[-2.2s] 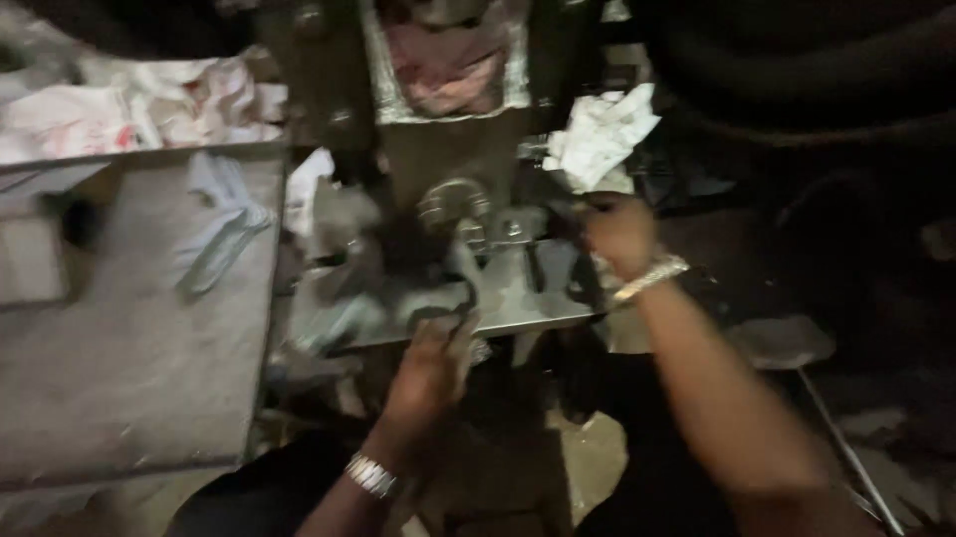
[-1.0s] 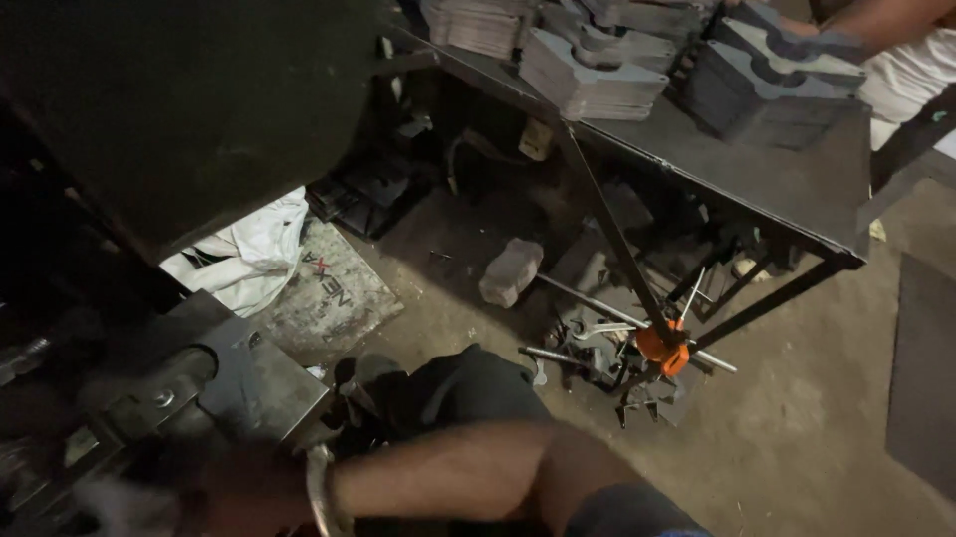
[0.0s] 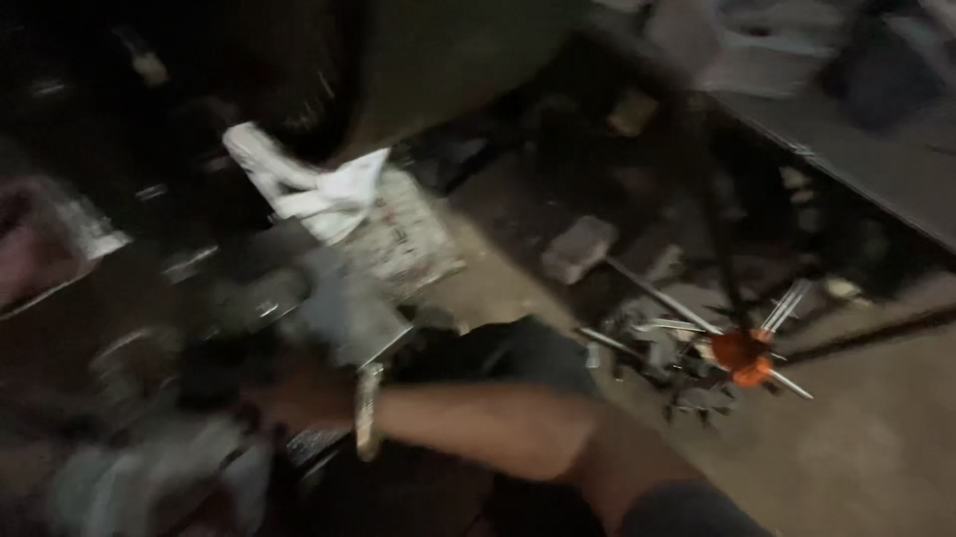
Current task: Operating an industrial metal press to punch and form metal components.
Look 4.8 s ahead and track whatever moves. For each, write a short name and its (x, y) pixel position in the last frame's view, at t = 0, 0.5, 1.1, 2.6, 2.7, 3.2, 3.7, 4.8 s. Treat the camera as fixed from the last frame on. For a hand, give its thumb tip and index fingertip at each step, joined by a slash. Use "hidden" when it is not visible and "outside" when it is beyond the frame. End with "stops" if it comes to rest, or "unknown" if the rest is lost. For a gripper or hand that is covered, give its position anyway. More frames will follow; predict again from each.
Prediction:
notched flat metal plate: (232, 395) (339, 360) (332, 267) (290, 290) (290, 290) hidden hidden hidden
notched flat metal plate: hidden (258, 381) (247, 387) (246, 397) (256, 393) (351, 317) (321, 267) (291, 286)
notched flat metal plate: hidden hidden hidden outside outside (146, 467) (137, 456) (138, 476)
right hand: (277, 367)/(288, 365) (341, 341)/(338, 334) (323, 237)/(323, 225) (217, 369)/(218, 389) (228, 369)/(231, 381) (345, 294)/(350, 289) (301, 233)/(310, 221) (234, 375)/(243, 395)

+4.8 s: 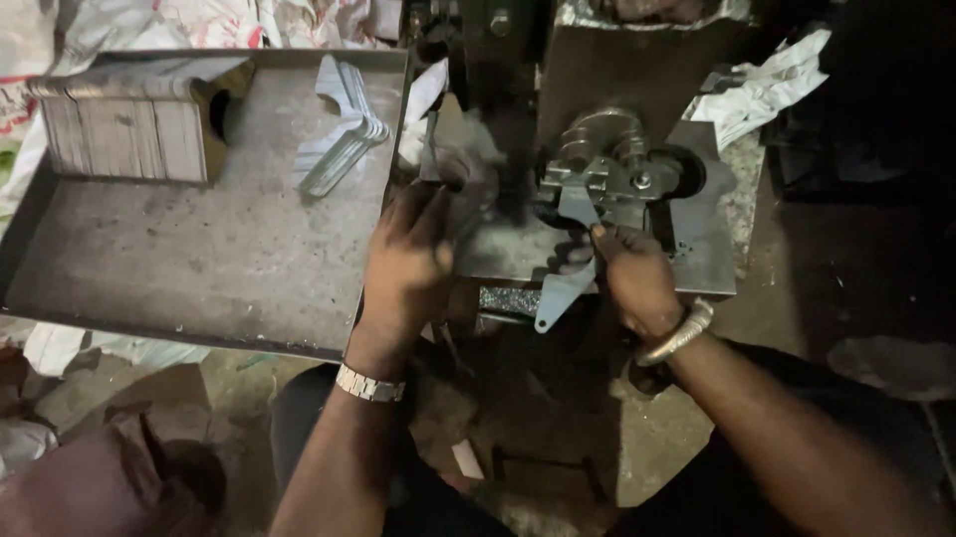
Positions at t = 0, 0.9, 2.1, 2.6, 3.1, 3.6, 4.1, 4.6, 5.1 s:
notched flat metal plate: (586, 254) (676, 286) (717, 202) (717, 202) (717, 202) (717, 202) hidden hidden hidden
notched flat metal plate: (471, 167) (581, 251) (581, 260) (583, 259) (587, 256) (693, 265) (699, 206) (705, 199) (705, 199)
notched flat metal plate: hidden hidden hidden (466, 172) (472, 168) (605, 253) (600, 246) (593, 243) (585, 268)
left hand: (441, 242)/(441, 191) (553, 309)/(574, 272) (577, 337)/(582, 296) (436, 244)/(432, 192) (442, 242)/(449, 196) (562, 318)/(569, 286) (573, 308)/(583, 270) (580, 316)/(591, 275) (438, 247)/(446, 199)
right hand: (597, 230)/(585, 249) (686, 259)/(682, 259) (600, 307)/(589, 269) (598, 236)/(587, 257) (597, 227)/(585, 238) (720, 257)/(723, 253) (721, 161)/(730, 153) (595, 300)/(585, 258) (604, 248)/(593, 262)

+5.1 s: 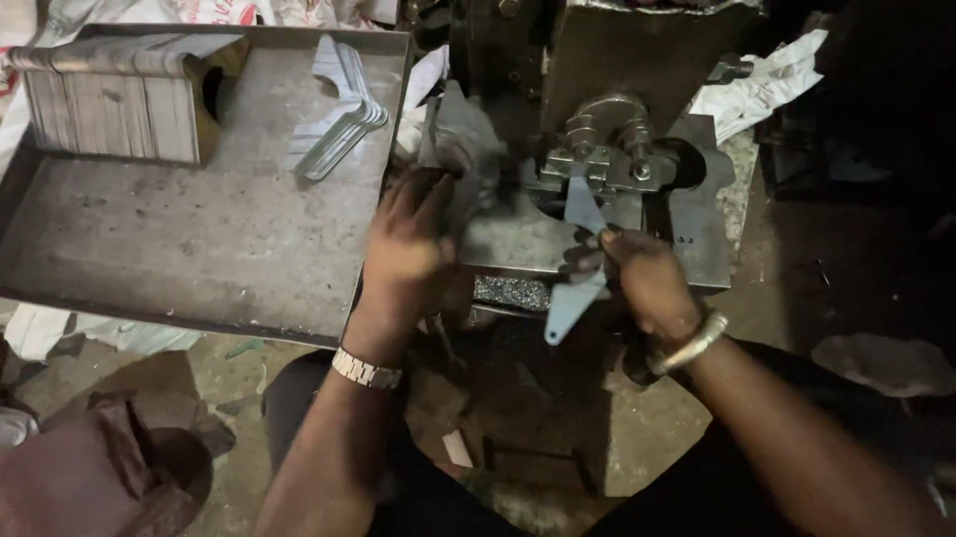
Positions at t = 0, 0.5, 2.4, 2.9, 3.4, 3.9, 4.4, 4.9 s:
notched flat metal plate: (592, 257) (593, 243) (722, 203) (722, 203) (722, 203) (722, 203) hidden hidden
notched flat metal plate: (471, 152) (485, 143) hidden (582, 219) (538, 219) (630, 228) (741, 188) (717, 175)
right hand: (612, 236)/(599, 250) (608, 214)/(590, 232) (539, 321)/(529, 293) (559, 233)/(559, 213) (537, 255)/(528, 232) (623, 224)/(615, 233) (753, 169)/(759, 167) (727, 187)/(739, 174)

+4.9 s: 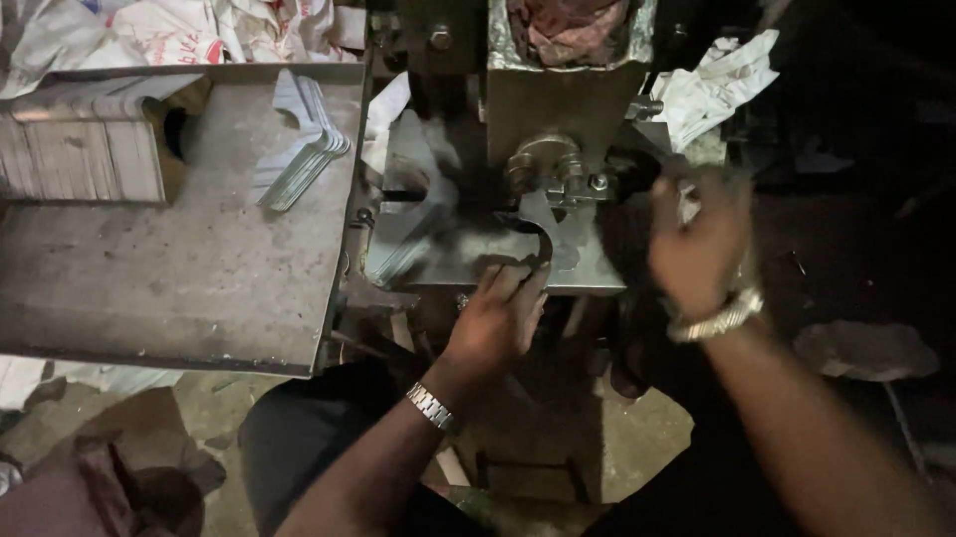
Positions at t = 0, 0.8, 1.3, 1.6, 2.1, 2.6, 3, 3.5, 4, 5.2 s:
notched flat metal plate: (553, 251) (531, 257) (530, 254) (546, 252) (681, 182) (645, 187) (645, 187) (645, 187) (645, 187) hidden
notched flat metal plate: hidden (404, 164) (416, 176) (523, 261) (559, 247) (552, 249) (539, 262) (516, 309) (528, 255) (660, 182)
notched flat metal plate: hidden hidden hidden hidden hidden hidden hidden hidden (413, 174) (544, 242)
left hand: (543, 303)/(546, 260) (390, 240)/(386, 192) (411, 265)/(421, 225) (493, 315)/(499, 281) (547, 297)/(548, 260) (543, 300)/(544, 262) (526, 319)/(531, 283) (454, 306)/(452, 248) (392, 245)/(397, 206) (531, 299)/(534, 263)
right hand: (664, 189)/(674, 176) (552, 233)/(555, 264) (545, 224)/(536, 235) (560, 241)/(558, 256) (697, 165)/(702, 161) (703, 169)/(710, 168) (596, 249)/(645, 209) (556, 324)/(544, 308) (544, 233)/(527, 254) (694, 173)/(699, 174)

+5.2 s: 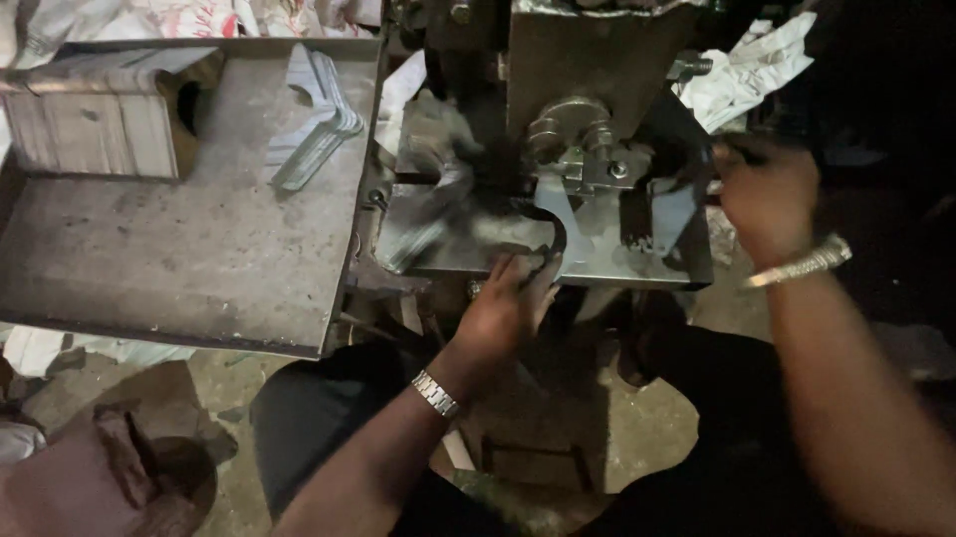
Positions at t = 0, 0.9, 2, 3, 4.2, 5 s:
notched flat metal plate: (568, 239) (549, 274) (563, 250) (670, 188) (670, 188) hidden
notched flat metal plate: hidden hidden (527, 263) (563, 236) (550, 248) (654, 238)
notched flat metal plate: hidden hidden hidden hidden (425, 159) (558, 236)
left hand: (551, 297)/(556, 259) (536, 329)/(533, 272) (496, 307)/(507, 274) (549, 301)/(552, 258) (418, 230)/(418, 191) (541, 296)/(545, 256)
right hand: (727, 170)/(733, 172) (573, 308)/(557, 274) (571, 230)/(567, 247) (707, 163)/(722, 157) (569, 222)/(560, 243) (685, 233)/(693, 228)

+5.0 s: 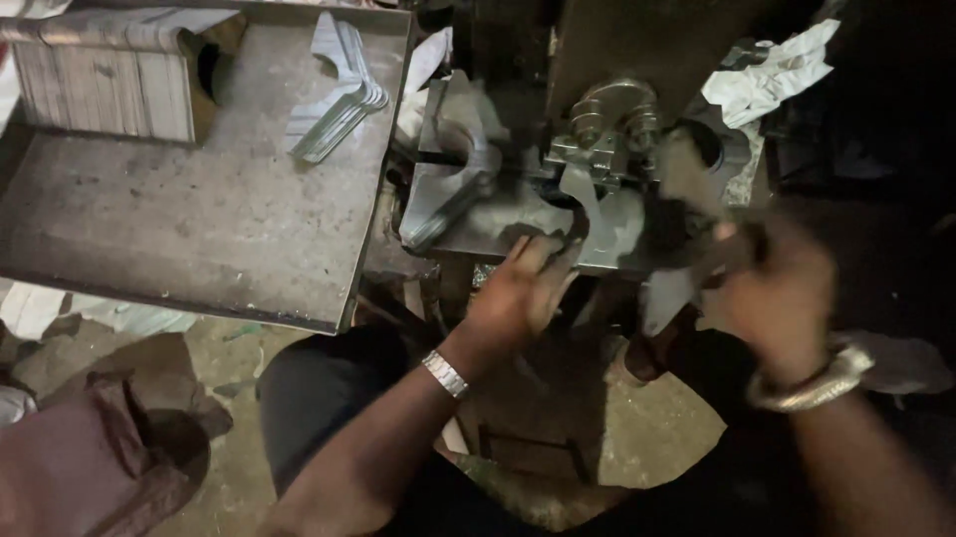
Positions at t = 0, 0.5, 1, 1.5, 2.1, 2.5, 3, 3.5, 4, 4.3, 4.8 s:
notched flat metal plate: (695, 231) (712, 187) (718, 186) (718, 186) (718, 186) (718, 186) hidden hidden hidden hidden hidden
notched flat metal plate: (593, 224) (597, 232) (594, 231) (588, 254) (586, 243) (663, 272) (713, 184) stops
notched flat metal plate: hidden hidden hidden (472, 145) (476, 151) (591, 238) (594, 232) (598, 235) (569, 263) (584, 241) (577, 238)
left hand: (567, 285)/(575, 245) (570, 293)/(583, 253) (581, 298)/(586, 265) (446, 219)/(444, 175) (460, 208)/(467, 177) (554, 297)/(579, 254) (573, 290)/(584, 257) (581, 291)/(589, 255) (502, 257)/(506, 197) (446, 223)/(452, 174) (448, 219)/(459, 173)
right hand: (722, 228)/(729, 224) (740, 153)/(756, 142) (594, 285)/(588, 234) (605, 224)/(586, 245) (602, 212)/(587, 233) (692, 262)/(681, 260) (749, 147)/(767, 152) (676, 245)/(677, 222) (598, 295)/(594, 303) (602, 215)/(593, 247) (592, 211)/(577, 225)

